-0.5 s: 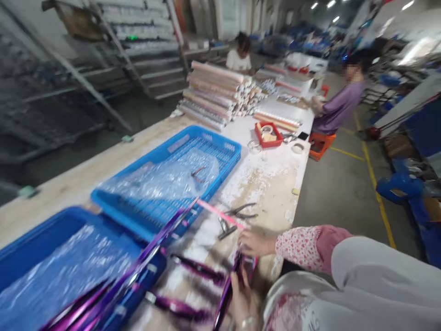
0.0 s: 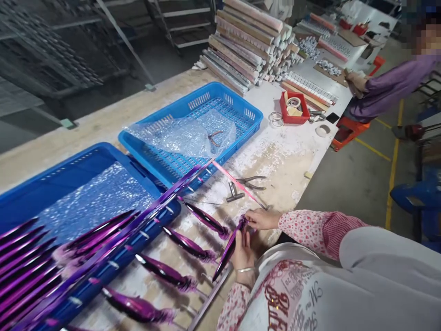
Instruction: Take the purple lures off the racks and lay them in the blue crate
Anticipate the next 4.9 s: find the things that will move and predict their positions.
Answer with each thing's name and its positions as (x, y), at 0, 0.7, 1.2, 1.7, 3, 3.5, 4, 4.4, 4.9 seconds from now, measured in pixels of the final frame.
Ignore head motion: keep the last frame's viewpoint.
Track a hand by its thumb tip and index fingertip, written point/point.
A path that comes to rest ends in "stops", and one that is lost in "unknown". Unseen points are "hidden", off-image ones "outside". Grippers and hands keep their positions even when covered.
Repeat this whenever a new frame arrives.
purple and black lure: (229, 248) (179, 220) (145, 197) (160, 185) (125, 200) (100, 222) (101, 226) stops
purple and black lure: (205, 219) (205, 219) (204, 215) (211, 259) (157, 183) (125, 208) (121, 212) stops
purple and black lure: (187, 244) (187, 244) (187, 244) (187, 244) (182, 243) (184, 238) (185, 239) (185, 239) (187, 266)
left hand: (238, 230)/(238, 230) (202, 226)/(188, 223) (214, 214)/(214, 218) (215, 250)/(214, 244) (197, 239)/(183, 239) (199, 236)/(196, 235) unknown
right hand: (249, 225)/(248, 223) (206, 224)/(210, 219) (179, 202)/(178, 195) (185, 205)/(191, 196) (163, 224)/(168, 219) (159, 220)/(158, 213) (162, 220)/(155, 214) (162, 220)/(155, 215) (158, 223)/(155, 214)

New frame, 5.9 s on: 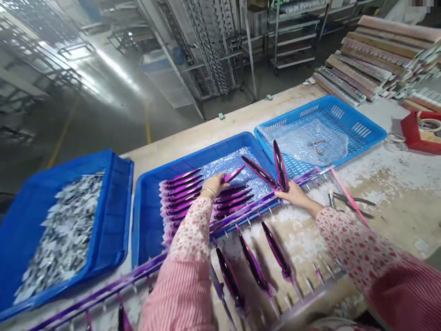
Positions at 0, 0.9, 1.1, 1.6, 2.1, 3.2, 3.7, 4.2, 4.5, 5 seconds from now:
purple and black lure: (259, 172) (219, 159) (233, 167) (223, 179) hidden (226, 179) stops
purple and black lure: (280, 166) (242, 161) (239, 162) (242, 163) (241, 164) (227, 175) stops
purple and black lure: (232, 176) (227, 184) stops
purple and black lure: (276, 248) (276, 248) (276, 248) (276, 248) (276, 248) (276, 248) (276, 248) (271, 237) (269, 235) (274, 241)
left hand: (227, 183)/(225, 174) (220, 160)/(220, 158) (237, 169)/(234, 165) (213, 186)/(216, 181) unknown
right hand: (274, 193)/(273, 188) (238, 182)/(240, 181) (239, 182)/(239, 181) (243, 181)/(245, 182) (243, 183)/(246, 183) (244, 188)/(243, 183) (256, 193)/(256, 188) (255, 212)/(259, 197) stops

